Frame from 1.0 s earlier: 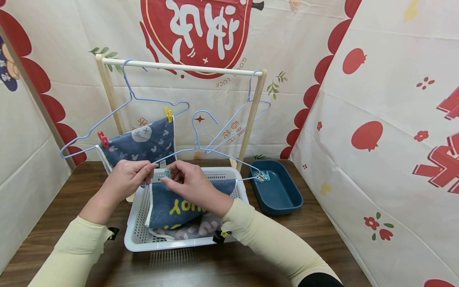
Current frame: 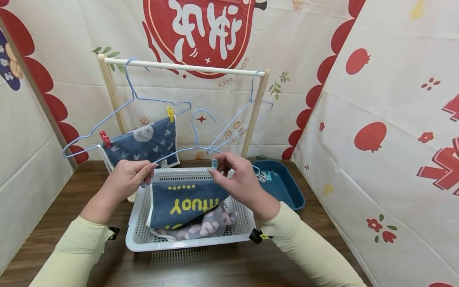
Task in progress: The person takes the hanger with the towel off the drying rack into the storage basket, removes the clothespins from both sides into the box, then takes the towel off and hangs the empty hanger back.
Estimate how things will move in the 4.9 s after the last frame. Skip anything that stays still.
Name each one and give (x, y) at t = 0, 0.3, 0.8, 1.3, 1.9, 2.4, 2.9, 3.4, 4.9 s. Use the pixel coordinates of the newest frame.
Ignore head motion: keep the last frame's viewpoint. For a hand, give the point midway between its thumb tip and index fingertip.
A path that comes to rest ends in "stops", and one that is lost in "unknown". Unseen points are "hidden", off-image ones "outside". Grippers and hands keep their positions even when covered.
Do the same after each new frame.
teal clothespin: (214, 164) (237, 152) (262, 146) (269, 156) (272, 168) hidden hidden hidden hidden
right hand: (218, 167) (242, 153) (267, 146) (276, 157) (282, 172) (283, 168) (282, 171) (281, 172) (239, 164)

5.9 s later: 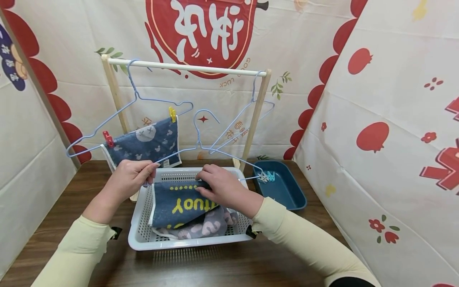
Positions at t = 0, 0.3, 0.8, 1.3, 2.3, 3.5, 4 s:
blue towel with yellow letters: (186, 203) (186, 203) (185, 200) (186, 193) (189, 188) (194, 180) (195, 178)
right hand: (204, 186) (202, 186) (203, 181) (204, 173) (206, 165) (211, 153) (212, 151)

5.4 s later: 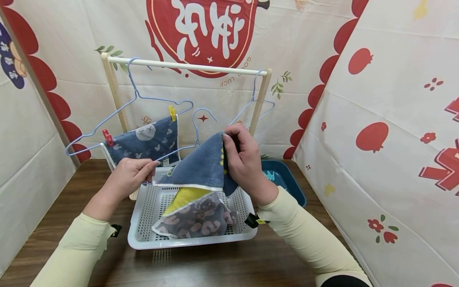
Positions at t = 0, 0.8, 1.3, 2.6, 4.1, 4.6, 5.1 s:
blue towel with yellow letters: (202, 171) (195, 187) (187, 199) (182, 220) (186, 212) stops
light blue wire hanger: (197, 146) (198, 146) (197, 146) (196, 145) (186, 148) (168, 143) (143, 126)
left hand: (162, 171) (162, 170) (162, 170) (161, 170) (150, 175) (130, 174) (100, 161)
right hand: (229, 136) (212, 150) (191, 171) (189, 210) (245, 187) stops

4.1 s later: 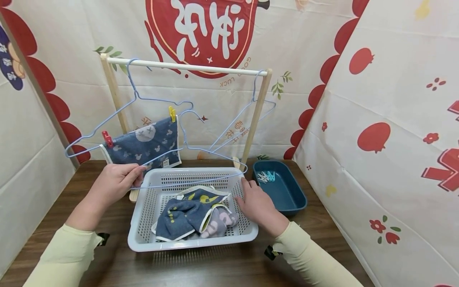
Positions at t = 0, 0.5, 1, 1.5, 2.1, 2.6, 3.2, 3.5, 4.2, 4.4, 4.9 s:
light blue wire hanger: (186, 149) (169, 143) (147, 127) (141, 98) (183, 81) (206, 87) (212, 102) (214, 102) (217, 100) (223, 100) (223, 100)
left hand: (150, 176) (130, 175) (99, 163) (102, 143) (146, 120) (170, 120) (178, 132) (182, 133) (179, 130) (159, 124) (106, 125)

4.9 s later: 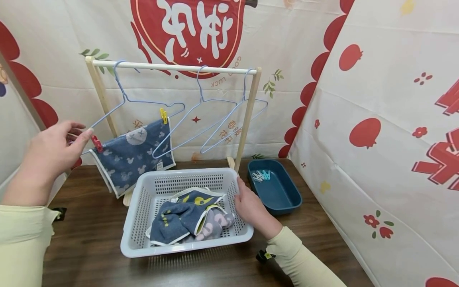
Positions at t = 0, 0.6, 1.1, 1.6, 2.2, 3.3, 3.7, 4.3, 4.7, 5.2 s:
light blue notched wire hanger: (125, 100) (127, 101) (121, 93) (101, 92) (84, 88) (120, 122) (134, 131) (165, 137) (183, 146) (187, 150)
blue mouse-pattern towel: (134, 155) (137, 155) (142, 148) (137, 147) (137, 143) (146, 182) (151, 189) (170, 191) (176, 196) (180, 199)
yellow clothespin: (164, 116) (166, 115) (166, 106) (160, 104) (160, 104) (184, 154) (191, 167) (213, 166) (223, 171) (225, 173)
red clothespin: (97, 143) (100, 144) (97, 141) (81, 145) (71, 148) (83, 172) (92, 178) (124, 176) (142, 178) (147, 180)
left hand: (95, 129) (104, 139) (99, 135) (80, 139) (70, 140) (89, 165) (97, 172) (130, 170) (148, 174) (153, 177)

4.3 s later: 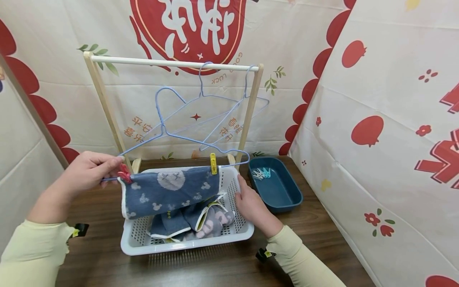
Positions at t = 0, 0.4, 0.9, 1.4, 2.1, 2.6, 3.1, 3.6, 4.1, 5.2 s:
light blue notched wire hanger: (165, 135) (184, 143) (187, 147) (189, 149) (190, 147) (191, 147) (188, 146) (189, 146) (189, 145) (183, 143)
blue mouse-pattern towel: (171, 191) (180, 197) (183, 199) (184, 199) (184, 198) (184, 199) (183, 199) stops
yellow clothespin: (214, 164) (224, 169) (226, 171) (226, 172) (226, 167) (226, 168) (226, 171) (227, 176) (227, 176) (228, 170)
red clothespin: (124, 174) (143, 176) (147, 178) (150, 177) (150, 178) (151, 178) (150, 178) (150, 177) (150, 177) (146, 178)
left hand: (130, 168) (148, 172) (153, 175) (155, 175) (155, 174) (158, 175) (155, 174) (155, 174) (155, 174) (151, 172)
right hand: (243, 183) (244, 182) (244, 183) (257, 176) (232, 168) (232, 167) (230, 173) (232, 177) (234, 177) (241, 169)

